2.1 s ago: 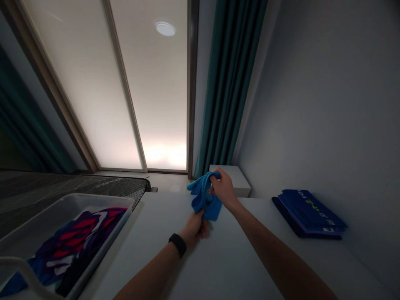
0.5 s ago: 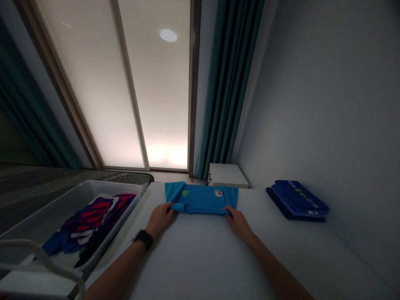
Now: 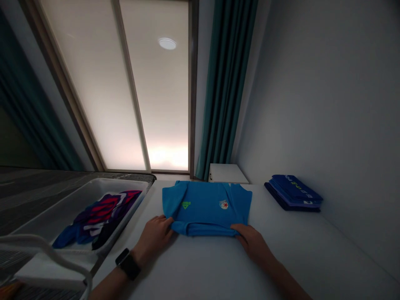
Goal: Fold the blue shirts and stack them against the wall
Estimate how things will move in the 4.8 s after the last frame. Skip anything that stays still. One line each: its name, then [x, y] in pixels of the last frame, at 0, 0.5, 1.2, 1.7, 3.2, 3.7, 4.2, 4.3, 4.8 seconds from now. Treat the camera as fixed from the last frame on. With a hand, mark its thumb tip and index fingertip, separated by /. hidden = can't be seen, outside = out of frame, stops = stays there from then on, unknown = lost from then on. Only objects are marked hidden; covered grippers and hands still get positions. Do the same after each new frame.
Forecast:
light blue T-shirt with green logo: [206, 208] [207, 213] [205, 221] [214, 222] [209, 222] [210, 219] [211, 215] stops
left hand: [172, 227]/[172, 229] [190, 215]/[196, 205] [196, 237]/[199, 220] [193, 224]/[196, 212] [190, 200]/[194, 193] [182, 184]/[181, 184] [182, 182]/[181, 184] [184, 180]/[181, 182] [184, 178]/[182, 182]
right hand: [237, 233]/[229, 228] [230, 215]/[222, 209] [211, 242]/[208, 224] [224, 245]/[220, 225] [210, 216]/[208, 205] [206, 206]/[204, 202] [195, 194]/[191, 195] [195, 194]/[191, 195] [200, 186]/[195, 187]

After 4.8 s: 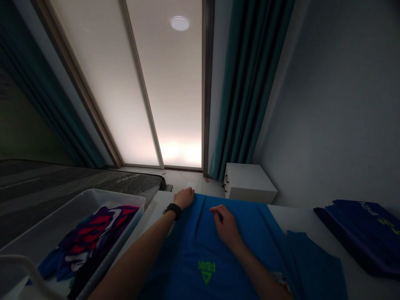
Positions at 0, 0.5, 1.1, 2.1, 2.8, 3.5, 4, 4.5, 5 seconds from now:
left hand: [193, 190]/[192, 195] [187, 187]/[186, 192] [186, 190]/[183, 197] [188, 194]/[185, 193] [183, 192]/[181, 193] [185, 191]/[184, 188] [175, 204]/[178, 203] [176, 219]/[180, 218] [176, 218]/[178, 213]
right hand: [215, 212]/[207, 212] [220, 209]/[213, 211] [217, 212]/[212, 208] [221, 213]/[220, 203] [258, 204]/[259, 202] [272, 209]/[273, 206] [291, 226]/[289, 215] [289, 242]/[280, 231] [246, 238]/[237, 227]

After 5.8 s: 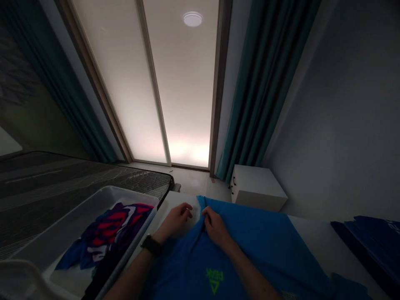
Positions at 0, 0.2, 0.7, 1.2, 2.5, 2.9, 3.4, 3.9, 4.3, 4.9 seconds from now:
light blue T-shirt with green logo: [244, 262] [245, 262] [242, 262] [242, 264] [254, 268] [253, 269] [253, 268] [236, 264] [232, 263] [232, 254]
left hand: [190, 211]/[194, 211] [198, 199]/[199, 198] [192, 193]/[194, 187] [193, 192]/[193, 196] [206, 193]/[208, 191] [204, 197]/[207, 193] [218, 213]/[216, 199] [201, 220]/[199, 204] [225, 224]/[224, 208] [271, 216]/[275, 219]
right hand: [206, 216]/[202, 218] [206, 216]/[202, 218] [209, 212]/[203, 209] [214, 215]/[215, 204] [232, 222]/[235, 209] unknown

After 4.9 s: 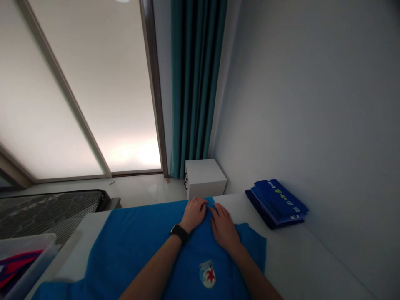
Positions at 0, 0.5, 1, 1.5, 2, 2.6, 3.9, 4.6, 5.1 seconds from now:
left hand: [204, 205]/[209, 206] [203, 203]/[207, 205] [202, 203]/[207, 205] [209, 210]/[211, 201] [209, 211]/[211, 201] [208, 210]/[210, 201] [209, 211]/[207, 199] [136, 225]/[134, 211] [125, 227]/[120, 214]
right hand: [213, 219]/[210, 208] [214, 212]/[216, 209] [209, 199]/[204, 194] [216, 214]/[211, 203] [219, 201]/[216, 196] [215, 195]/[215, 200] [214, 215]/[213, 202] [214, 214]/[213, 203] [197, 222]/[202, 207]

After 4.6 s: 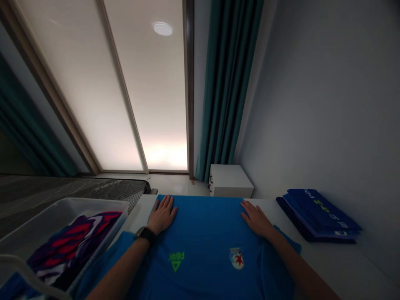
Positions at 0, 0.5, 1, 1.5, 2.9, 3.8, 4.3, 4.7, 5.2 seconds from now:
light blue T-shirt with green logo: [202, 247] [201, 246] [203, 254] [204, 261] [202, 278] [202, 267] [204, 265] [203, 266] [202, 262]
left hand: [176, 208]/[173, 198] [168, 208]/[164, 198] [189, 234]/[186, 217] [179, 240]/[180, 223] outside/[198, 294] outside/[195, 284] outside/[193, 284] outside/[190, 279] [141, 279]/[148, 252]
right hand: [241, 213]/[241, 203] [225, 215]/[229, 204] [216, 238]/[223, 221] [219, 252]/[224, 230] outside/[214, 275] outside/[211, 269] outside/[201, 281] [192, 293]/[191, 270] [170, 285]/[171, 257]

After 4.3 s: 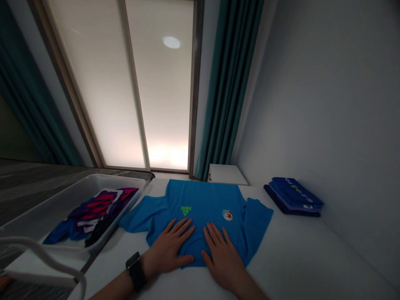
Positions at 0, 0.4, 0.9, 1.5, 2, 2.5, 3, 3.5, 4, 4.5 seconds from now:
left hand: [191, 260]/[197, 228] [189, 247]/[195, 225] [158, 225]/[162, 211] [129, 213]/[140, 201] [125, 213]/[133, 198] [142, 217]/[143, 201] [145, 219]/[150, 207] [144, 215]/[145, 201] [158, 194]/[163, 187] [163, 195]/[168, 191]
right hand: [200, 252]/[202, 229] [196, 231]/[195, 222] [180, 229]/[179, 216] [153, 228]/[146, 228] [145, 223]/[142, 226] [177, 205]/[175, 207] [162, 223]/[166, 217] [172, 198]/[171, 201] [192, 194]/[190, 191] [196, 197]/[193, 193]

